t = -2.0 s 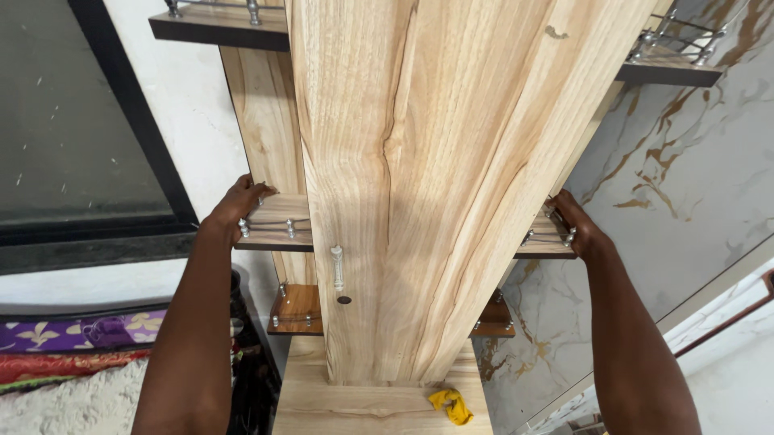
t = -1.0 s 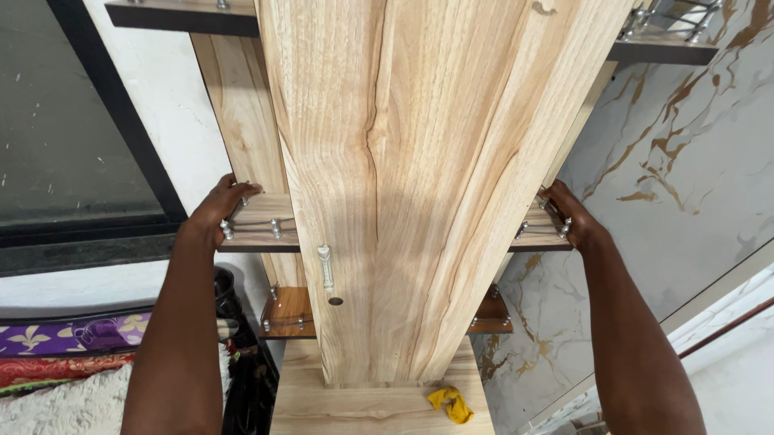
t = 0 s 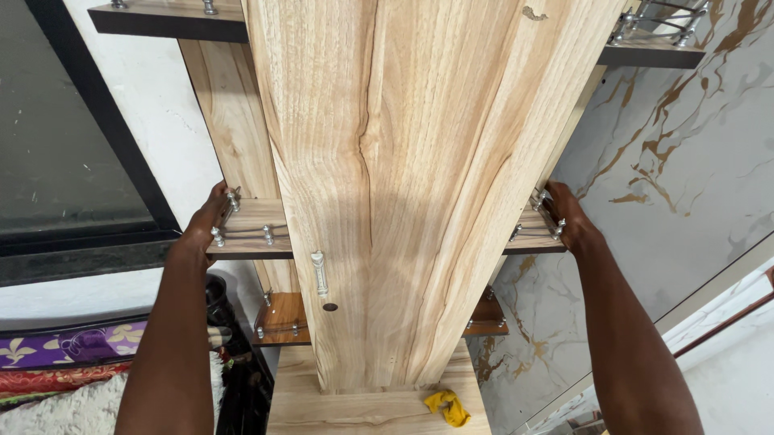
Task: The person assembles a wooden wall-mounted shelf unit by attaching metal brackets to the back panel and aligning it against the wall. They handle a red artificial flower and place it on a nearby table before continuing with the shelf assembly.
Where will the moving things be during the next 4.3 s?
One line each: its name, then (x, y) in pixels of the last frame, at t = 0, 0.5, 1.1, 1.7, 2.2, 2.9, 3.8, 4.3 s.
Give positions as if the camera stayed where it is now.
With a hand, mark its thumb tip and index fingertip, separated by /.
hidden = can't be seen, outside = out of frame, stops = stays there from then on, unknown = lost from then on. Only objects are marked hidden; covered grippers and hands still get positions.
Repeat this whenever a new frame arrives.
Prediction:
tall wooden cabinet with side shelves: (392, 216) (391, 216) (391, 215) (393, 216) (393, 214) (404, 216) (404, 229) (402, 236)
left hand: (223, 189)/(229, 190) (221, 186)/(225, 189) (218, 183)/(225, 189) (223, 185)/(227, 198) (217, 185)/(223, 190) (234, 201)/(231, 190) stops
right hand: (550, 180)/(536, 185) (536, 199)/(531, 186) (535, 199)/(531, 185) (535, 200)/(529, 182) (534, 198)/(528, 180) (539, 198)/(531, 181) (546, 199)/(540, 194) (553, 218)/(549, 230)

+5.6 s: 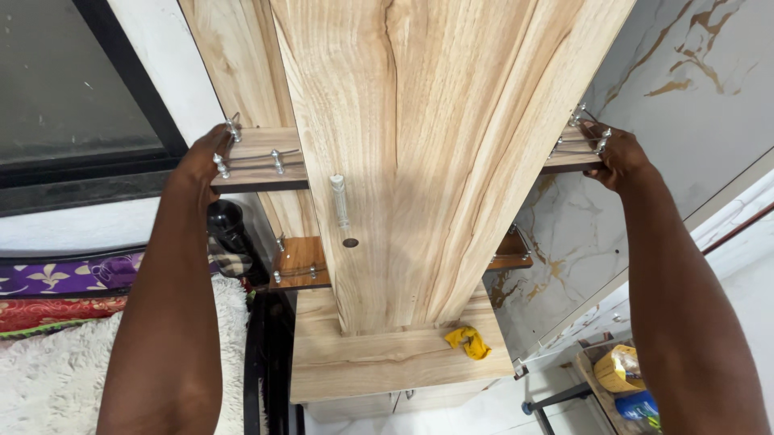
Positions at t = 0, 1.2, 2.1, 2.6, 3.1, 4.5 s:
left hand: (228, 124)/(232, 127) (224, 123)/(242, 122) (225, 131)/(230, 130) (223, 128)/(230, 128) (223, 133)/(232, 130) (283, 29)/(255, 0)
right hand: (592, 127)/(579, 128) (584, 126)/(576, 131) (588, 130)/(582, 144) (588, 132)/(580, 148) (592, 132)/(579, 143) outside

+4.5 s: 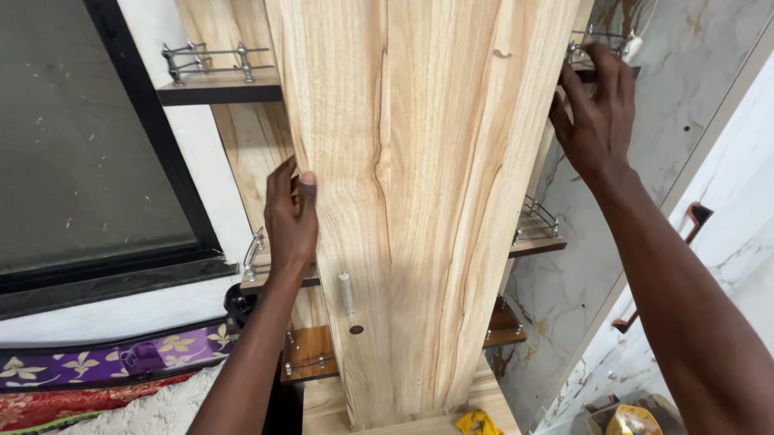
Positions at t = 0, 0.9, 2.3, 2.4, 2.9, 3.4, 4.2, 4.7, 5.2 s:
tall wooden cabinet with side shelves: (405, 230) (405, 228) (410, 237) (408, 238) (402, 234) (399, 237) (392, 244) (399, 246) (404, 248)
left hand: (313, 173)/(294, 155) (234, 97)/(230, 84) (231, 105)/(232, 94) (237, 104)/(234, 95) (234, 97)/(231, 88) (230, 103)/(229, 93) (230, 111)/(227, 100) (227, 115)/(227, 114) (226, 109)/(233, 112)
right hand: (560, 95)/(563, 69) (586, 85)/(588, 69) (590, 80)/(580, 65) (582, 82)/(578, 70) (583, 83)/(583, 80) (594, 92)/(591, 83) (601, 100)/(595, 94) (599, 89)/(597, 90) (584, 95)/(585, 84)

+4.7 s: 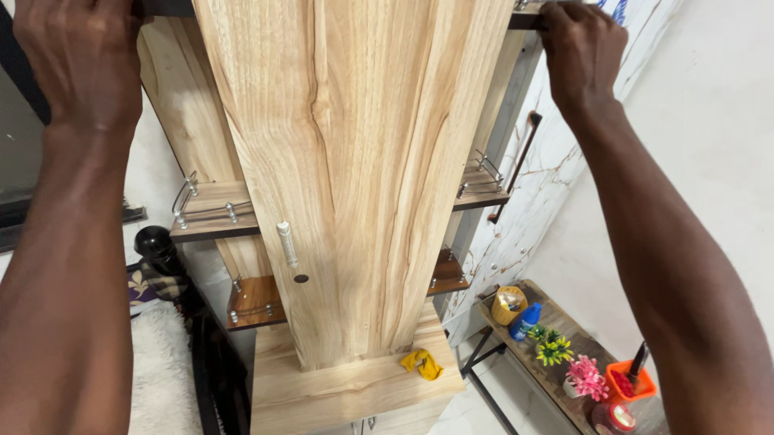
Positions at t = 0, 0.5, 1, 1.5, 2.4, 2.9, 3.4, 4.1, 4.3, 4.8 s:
right hand: (545, 21)/(543, 21) (533, 26)/(536, 14) (539, 24)/(542, 26) (526, 18)/(523, 9) (536, 11)/(547, 40) (532, 20)/(529, 28) (518, 41)/(524, 44) (405, 185)/(451, 166) (408, 184)/(449, 164) (435, 170)/(455, 166)

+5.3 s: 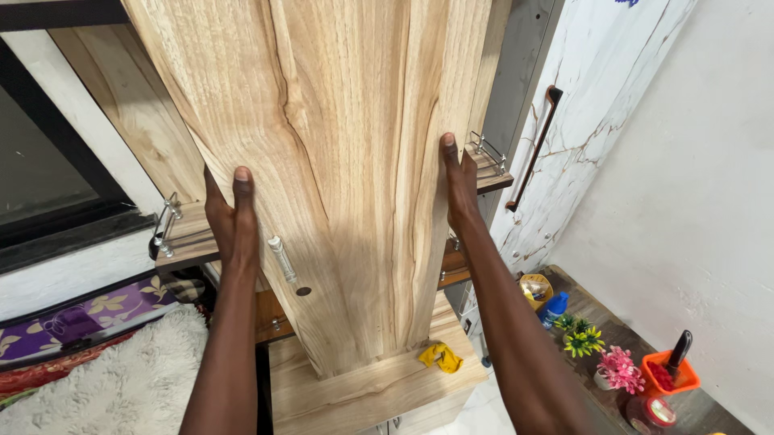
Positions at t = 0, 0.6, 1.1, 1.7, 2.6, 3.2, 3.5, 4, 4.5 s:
tall wooden cabinet with side shelves: (351, 187) (338, 189) (354, 195) (361, 200) (355, 205) (365, 209) (369, 211) (373, 212) (375, 213)
left hand: (246, 172)/(208, 155) (248, 175)/(206, 148) (252, 192)/(224, 159) (228, 185)/(239, 174) (230, 188)/(244, 171) (244, 188)/(260, 171) (249, 184)/(270, 168) (258, 186)/(266, 175) (261, 181)/(276, 171)
right hand: (446, 146)/(450, 148) (427, 149)/(442, 148) (445, 165)/(462, 166) (453, 175)/(463, 173) (459, 176)/(462, 185) (465, 186)/(469, 201) (466, 191)/(474, 206) stops

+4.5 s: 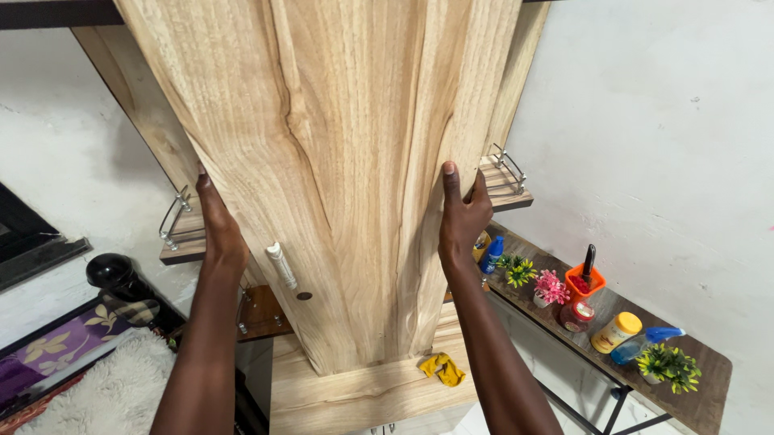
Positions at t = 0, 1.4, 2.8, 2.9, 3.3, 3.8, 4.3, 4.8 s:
tall wooden cabinet with side shelves: (351, 193) (335, 186) (343, 179) (343, 180) (339, 180) (328, 175) (320, 177) (324, 180)
left hand: (201, 172)/(209, 154) (188, 179)/(203, 156) (234, 191)/(218, 173) (234, 193)/(218, 175) (207, 183)/(233, 194) (207, 176)/(204, 173) (203, 179)/(189, 177) (214, 201)/(212, 195)
right hand: (450, 164)/(453, 173) (433, 169)/(451, 164) (434, 165)/(448, 148) (433, 165)/(453, 143) (431, 162)/(443, 137) (414, 161)/(427, 138) (398, 165)/(414, 137) (412, 186)/(436, 156)

